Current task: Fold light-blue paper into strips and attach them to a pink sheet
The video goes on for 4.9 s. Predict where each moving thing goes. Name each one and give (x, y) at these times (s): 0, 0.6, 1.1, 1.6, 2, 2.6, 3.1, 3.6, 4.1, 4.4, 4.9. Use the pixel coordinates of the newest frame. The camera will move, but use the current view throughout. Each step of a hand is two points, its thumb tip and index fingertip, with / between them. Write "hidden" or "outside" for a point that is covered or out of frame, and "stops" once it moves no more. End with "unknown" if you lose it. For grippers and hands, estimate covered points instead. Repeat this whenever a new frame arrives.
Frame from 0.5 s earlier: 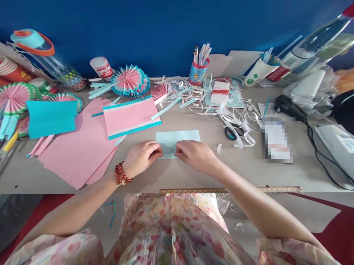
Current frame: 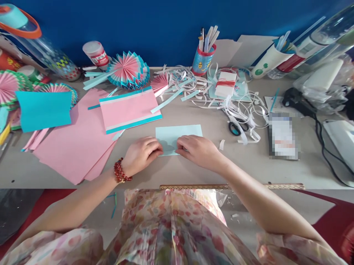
left hand: (163, 151)/(160, 152) (163, 152)/(160, 153) (163, 152)/(160, 154) (163, 152)/(159, 154) (162, 155)/(174, 155) (161, 155)/(175, 155) (161, 154)/(174, 154) (163, 154)/(175, 155) (174, 171)/(184, 155) (174, 174)/(184, 155) (173, 176)/(182, 154)
right hand: (178, 149)/(183, 151) (179, 149)/(184, 151) (183, 148)/(189, 152) (183, 148)/(188, 151) (183, 149)/(188, 151) (199, 147)/(205, 150) (198, 148)/(204, 151) (200, 148)/(204, 148) (191, 166)/(187, 150) (199, 172)/(200, 151) (186, 176)/(187, 151)

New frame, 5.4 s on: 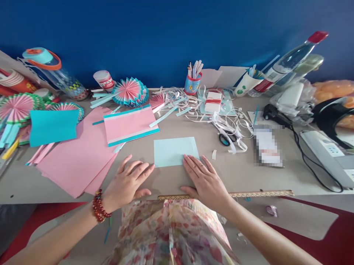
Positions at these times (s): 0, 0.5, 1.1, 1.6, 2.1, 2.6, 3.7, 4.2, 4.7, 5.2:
light-blue paper sheet: (175, 152) (174, 152) (184, 135) (170, 150) stops
left hand: (153, 189)/(156, 167) (149, 173)/(151, 171) (175, 167)/(180, 152) (164, 162)/(166, 162) (160, 164)/(159, 166) (157, 157)/(155, 160) stops
right hand: (182, 185)/(182, 161) (186, 164)/(185, 166) (184, 162)/(178, 159) (181, 178)/(175, 171) (179, 165)/(180, 166) (173, 157)/(176, 158) (173, 157)/(177, 159) (173, 157)/(177, 158) (177, 157)/(181, 159) (178, 157)/(181, 160)

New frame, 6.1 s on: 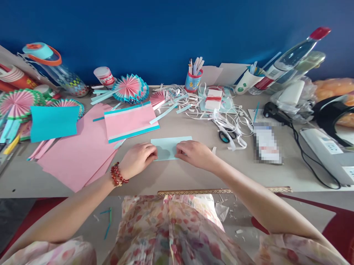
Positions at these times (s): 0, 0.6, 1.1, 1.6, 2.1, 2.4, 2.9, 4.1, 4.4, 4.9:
left hand: (157, 156)/(154, 158) (157, 156)/(154, 158) (161, 162)/(169, 160) (171, 171)/(177, 158) (172, 172)/(177, 159) (172, 173)/(178, 159) (173, 177)/(179, 159) (155, 185)/(158, 160) (155, 184)/(158, 159) (158, 171)/(163, 158)
right hand: (177, 154)/(181, 155) (176, 155)/(180, 155) (178, 155)/(181, 155) (194, 152)/(194, 155) (196, 154)/(195, 155) (196, 153)/(195, 155) (185, 172)/(181, 156) (184, 177)/(185, 155) (183, 165)/(180, 156) (182, 156)/(181, 152)

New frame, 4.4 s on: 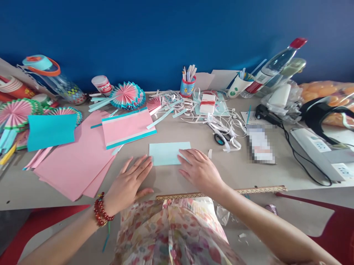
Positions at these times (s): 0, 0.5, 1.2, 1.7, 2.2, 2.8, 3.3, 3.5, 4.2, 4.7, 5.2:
left hand: (153, 189)/(156, 164) (155, 175)/(160, 162) (168, 163)/(168, 164) (159, 160)/(159, 162) (158, 154)/(156, 157) (157, 154)/(156, 156) (156, 156)/(155, 157) (157, 156)/(156, 158) (157, 156)/(156, 158) (157, 156)/(156, 158) (160, 160)/(170, 160)
right hand: (180, 169)/(177, 160) (179, 159)/(177, 156) (181, 164)/(177, 162) (173, 160)/(175, 162) (171, 154)/(173, 155) (172, 154)/(174, 155) (172, 154)/(174, 155) (172, 154)/(174, 155) (178, 155)/(180, 157) stops

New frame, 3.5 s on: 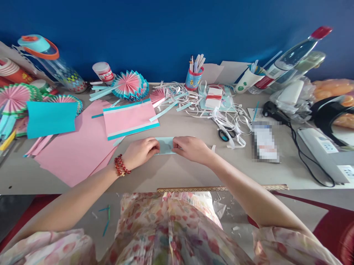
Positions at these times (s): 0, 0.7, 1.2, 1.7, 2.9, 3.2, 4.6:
left hand: (159, 149)/(157, 151) (159, 149)/(158, 152) (159, 149)/(157, 152) (162, 154)/(172, 154) (172, 162)/(180, 154) (172, 161)/(180, 154) (174, 174)/(179, 151)
right hand: (174, 148)/(176, 149) (180, 149)/(182, 151) (180, 149)/(182, 151) (182, 149)/(183, 150) (194, 147)/(195, 148) (196, 148)/(196, 149) (194, 169)/(194, 150)

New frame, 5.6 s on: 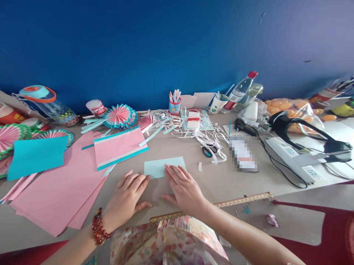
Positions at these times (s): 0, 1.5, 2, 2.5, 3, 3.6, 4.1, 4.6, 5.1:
light-blue paper sheet: (164, 167) (166, 153) (161, 169) (162, 170) (157, 170) stops
left hand: (152, 200)/(152, 177) (147, 165)/(160, 156) (152, 178)/(153, 181) (153, 178)/(153, 181) (148, 172)/(145, 175) stops
right hand: (164, 196)/(165, 172) (170, 176)/(162, 166) (171, 176)/(170, 176) (169, 177)/(170, 179) (165, 170)/(166, 171) stops

